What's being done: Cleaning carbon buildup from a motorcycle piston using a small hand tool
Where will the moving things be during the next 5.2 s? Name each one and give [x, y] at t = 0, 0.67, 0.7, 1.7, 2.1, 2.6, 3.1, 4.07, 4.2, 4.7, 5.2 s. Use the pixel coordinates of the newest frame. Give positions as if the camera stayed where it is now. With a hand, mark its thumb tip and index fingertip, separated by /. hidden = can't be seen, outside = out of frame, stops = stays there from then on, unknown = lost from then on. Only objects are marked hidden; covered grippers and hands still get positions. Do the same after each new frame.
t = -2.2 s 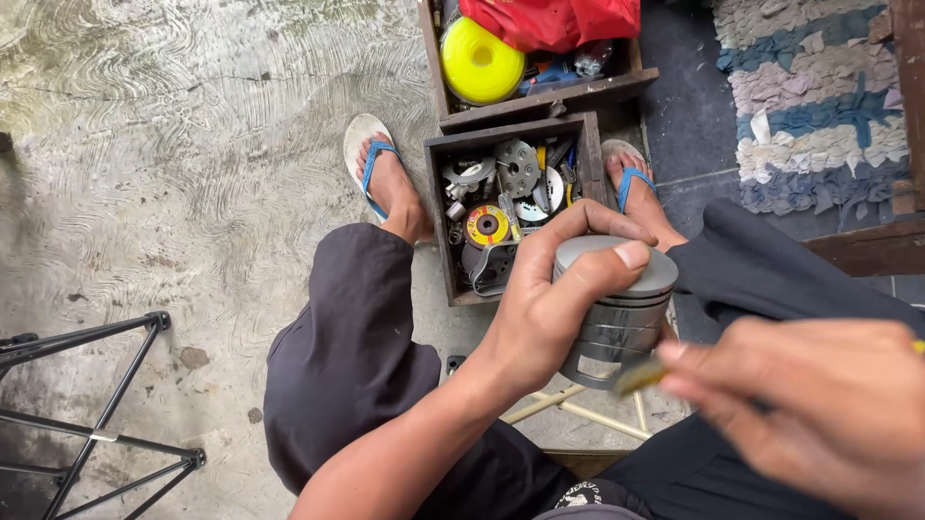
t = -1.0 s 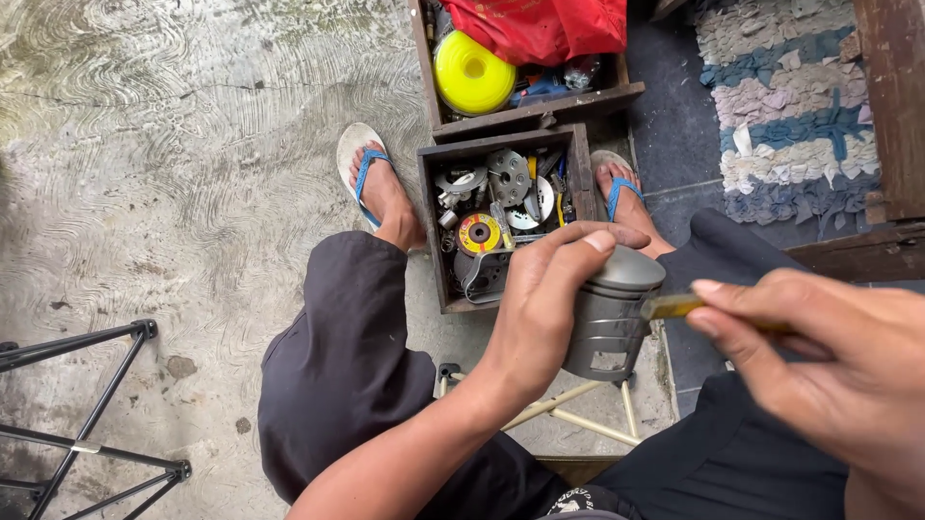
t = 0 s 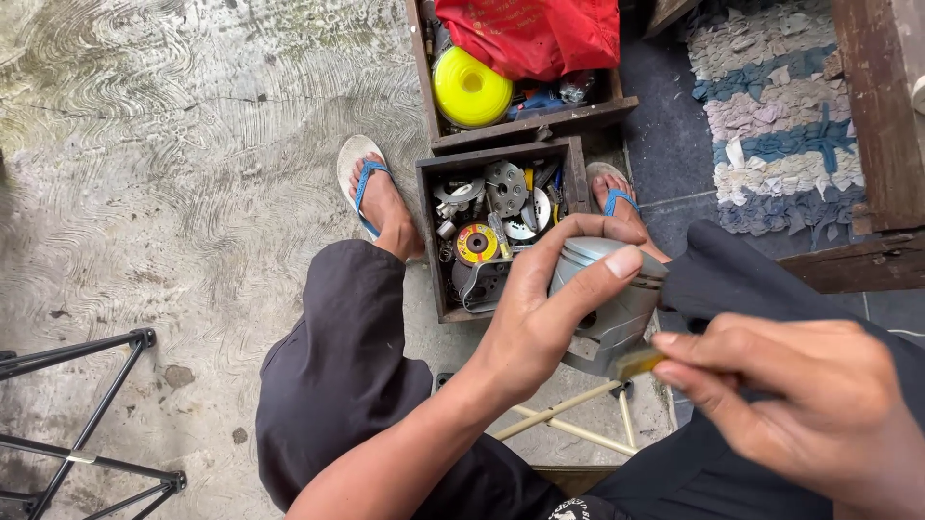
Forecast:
grey metal piston: [610, 311] [611, 305] [612, 304] [584, 224] [596, 223] [603, 216] [584, 194] [644, 272] [640, 273] [647, 266] [661, 268]
yellow-handled small wire brush: [650, 361] [723, 312] [725, 311] [661, 316] [610, 293] [625, 284] [696, 281] [776, 265] [739, 290] [722, 300] [767, 279]
left hand: [625, 257]/[632, 251] [602, 252]/[623, 245] [606, 251]/[623, 245] [542, 175]/[591, 192] [567, 188]/[570, 184] [576, 182]/[577, 179] [578, 143]/[559, 135] [631, 184]/[665, 208] [638, 191]/[664, 211] [652, 205]/[659, 214] [665, 212]/[668, 217]
right hand: [670, 356]/[674, 339] [695, 312]/[703, 285] [691, 320]/[699, 297] [655, 330]/[656, 301] [618, 313]/[616, 297] [635, 306]/[620, 276] [709, 311]/[691, 238] [728, 253]/[725, 247] [701, 281]/[708, 273] [690, 289]/[704, 282] [704, 284]/[726, 269]

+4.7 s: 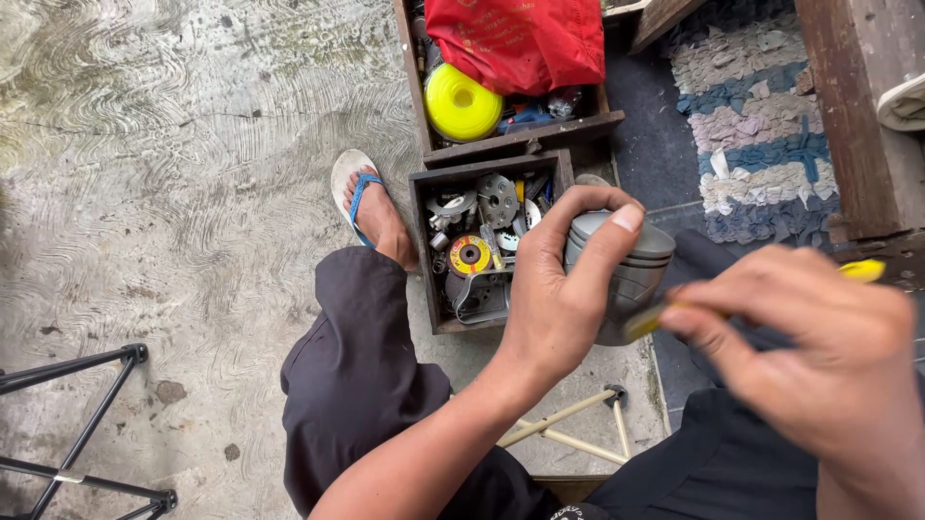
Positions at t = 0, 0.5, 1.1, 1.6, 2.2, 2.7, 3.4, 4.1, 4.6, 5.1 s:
grey metal piston: [627, 274] [640, 276] [625, 262] [625, 262] [628, 262] [626, 262] [632, 267] [632, 290] stops
yellow-handled small wire brush: [701, 306] [742, 286] [716, 290] [700, 296] [700, 294] [740, 284] [712, 282] [741, 277] [687, 303] [730, 275]
left hand: [630, 216]/[638, 225] [643, 222]/[647, 228] [663, 241]/[645, 228] [665, 242]/[646, 224] [661, 244]/[649, 225] [654, 240]/[646, 224] [649, 240]/[650, 226] [666, 248]/[645, 227] [634, 213]/[671, 201] [670, 245]/[673, 235]
right hand: [670, 296]/[684, 290] [684, 291]/[704, 276] [671, 300]/[704, 283] [668, 311]/[699, 286] [665, 310]/[697, 288] [643, 325]/[681, 306] [670, 306]/[703, 279] [703, 275]/[710, 268] [689, 286]/[710, 284] [696, 274]/[720, 277]

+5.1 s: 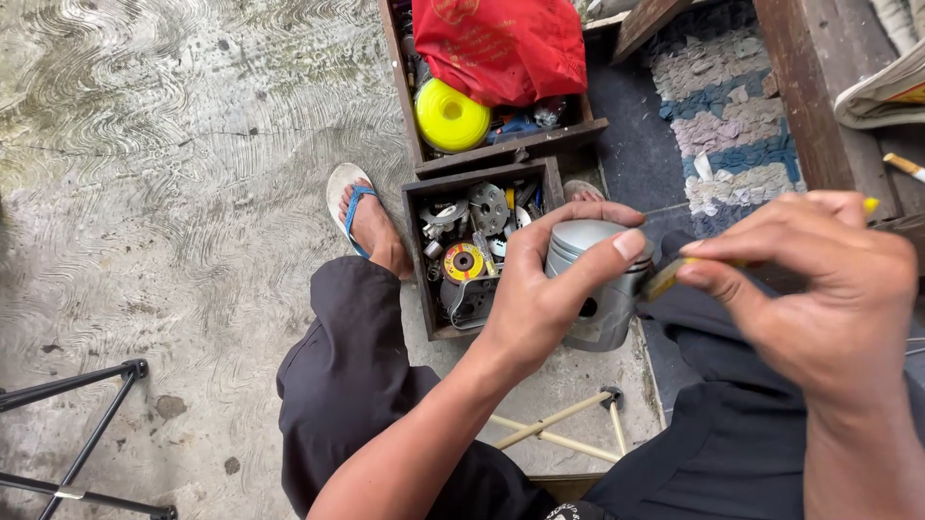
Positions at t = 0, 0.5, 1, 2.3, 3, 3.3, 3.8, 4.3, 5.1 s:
yellow-handled small wire brush: [694, 266] [675, 283] [660, 310] [673, 280] [678, 287] [693, 273] [669, 283] [693, 258] [714, 267]
left hand: [633, 239]/[639, 230] [634, 248]/[636, 231] [623, 249]/[639, 230] [608, 239]/[636, 231] [600, 228]/[615, 216] [596, 215]/[626, 191] [615, 227]/[624, 223] [614, 229]/[613, 218] [625, 246]/[610, 207]
right hand: [663, 266]/[685, 268] [644, 300]/[669, 287] [643, 311]/[663, 303] [653, 292]/[674, 283] [655, 286]/[665, 280] [670, 268]/[681, 265] [661, 283]/[672, 274] [678, 265]/[690, 261] [661, 284]/[680, 281]

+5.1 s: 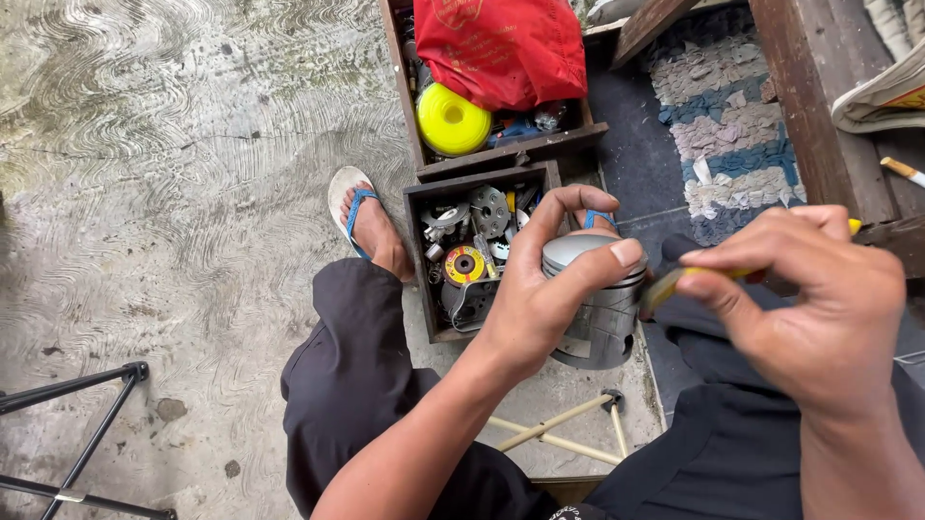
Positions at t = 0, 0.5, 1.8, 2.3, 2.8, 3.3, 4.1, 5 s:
yellow-handled small wire brush: [715, 272] [659, 322] [702, 281] [658, 313] [654, 331] [714, 271] stops
right hand: [663, 288]/[682, 285] [640, 323]/[661, 316] [657, 289]/[677, 285] [635, 326]/[663, 312] [633, 334]/[664, 323] [673, 281]/[695, 273] [662, 290]/[683, 288] [666, 273]/[686, 278]

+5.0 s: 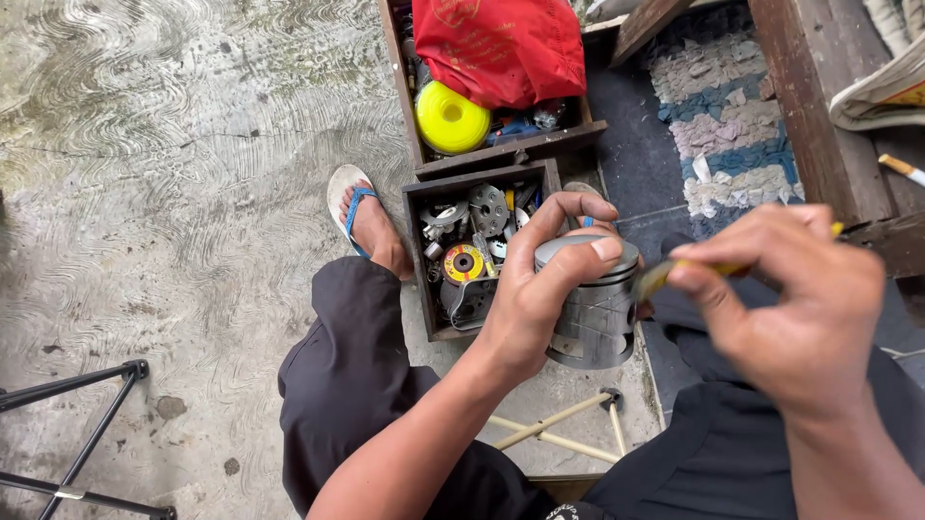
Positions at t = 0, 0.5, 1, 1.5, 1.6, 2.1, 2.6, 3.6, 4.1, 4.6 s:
grey metal piston: [591, 303] [592, 299] [584, 295] [576, 296] [574, 299] [562, 293] [564, 291] [559, 283] [529, 231] [584, 224]
yellow-handled small wire brush: [708, 269] [694, 279] [647, 320] [649, 322] [647, 332] [671, 295] [676, 294] [668, 304] [622, 258] [640, 287]
left hand: [611, 250]/[609, 224] [625, 254]/[609, 220] [620, 252]/[598, 212] [598, 247]/[592, 203] [593, 250]/[589, 204] [571, 247]/[580, 193] [580, 250]/[584, 197] [519, 224]/[548, 176] [470, 161]/[528, 178] [569, 177]/[536, 173]
right hand: [659, 272]/[680, 277] [649, 291]/[670, 288] [624, 320]/[644, 313] [632, 331]/[645, 319] [630, 341]/[650, 327] [646, 298]/[662, 292] [645, 291]/[658, 294] [651, 301]/[651, 314] [612, 267]/[613, 243] [604, 279]/[607, 267]

